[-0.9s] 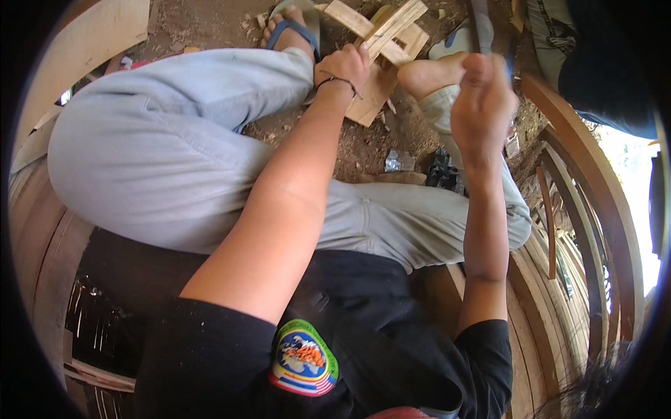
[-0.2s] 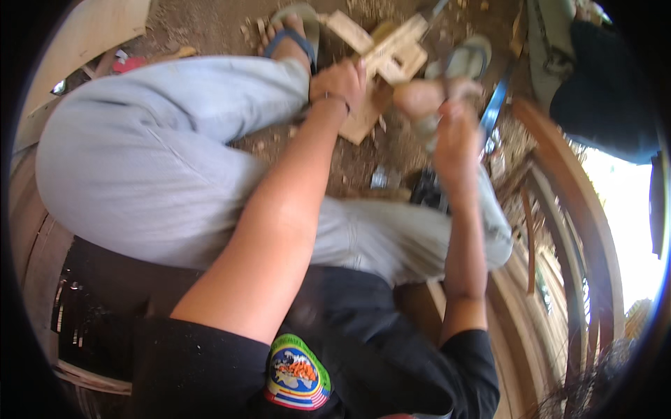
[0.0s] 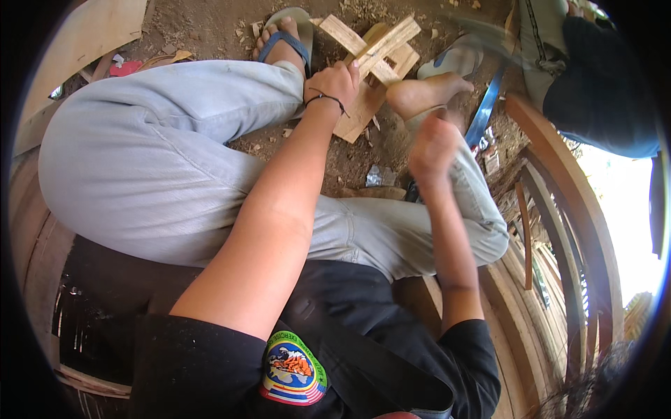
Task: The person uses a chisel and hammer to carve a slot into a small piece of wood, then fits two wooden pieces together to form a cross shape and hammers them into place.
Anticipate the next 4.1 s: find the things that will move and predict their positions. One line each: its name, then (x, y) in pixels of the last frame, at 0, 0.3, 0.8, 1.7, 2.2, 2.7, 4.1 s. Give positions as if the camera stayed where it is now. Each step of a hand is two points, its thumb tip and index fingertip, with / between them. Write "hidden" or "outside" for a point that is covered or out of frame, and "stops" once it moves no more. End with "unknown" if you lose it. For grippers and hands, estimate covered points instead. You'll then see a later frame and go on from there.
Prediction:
wooden cross of two joined slats: (370, 54) (367, 57) (352, 31) (433, 15) (435, 10) (486, 111) (358, 48)
hammer with dark wooden handle: (453, 69) (525, 65) (545, 164) (512, 121) (465, 100) (526, 141) (440, 78)
left hand: (354, 62)/(340, 76) (357, 66)/(337, 69) (356, 50)/(332, 40) outside/(416, 52) outside/(421, 53) (456, 98)/(457, 110) (353, 69)/(330, 50)
right hand: (436, 120)/(425, 122) (517, 104)/(481, 108) (526, 199)/(495, 190) (484, 168)/(455, 175) (448, 154)/(432, 161) (486, 136)/(490, 146) (434, 108)/(413, 116)

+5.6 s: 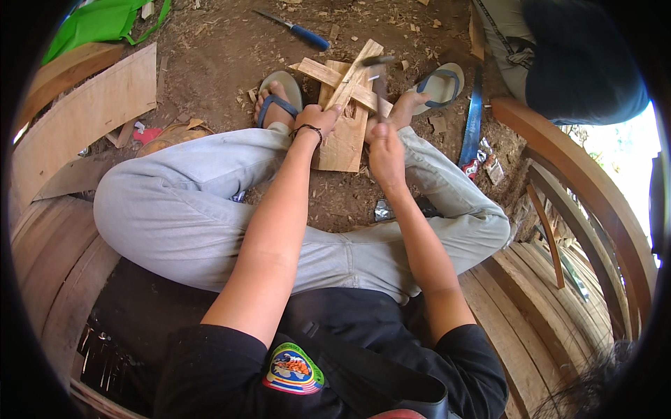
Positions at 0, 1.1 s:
hammer with dark wooden handle: (381, 98) (366, 108)

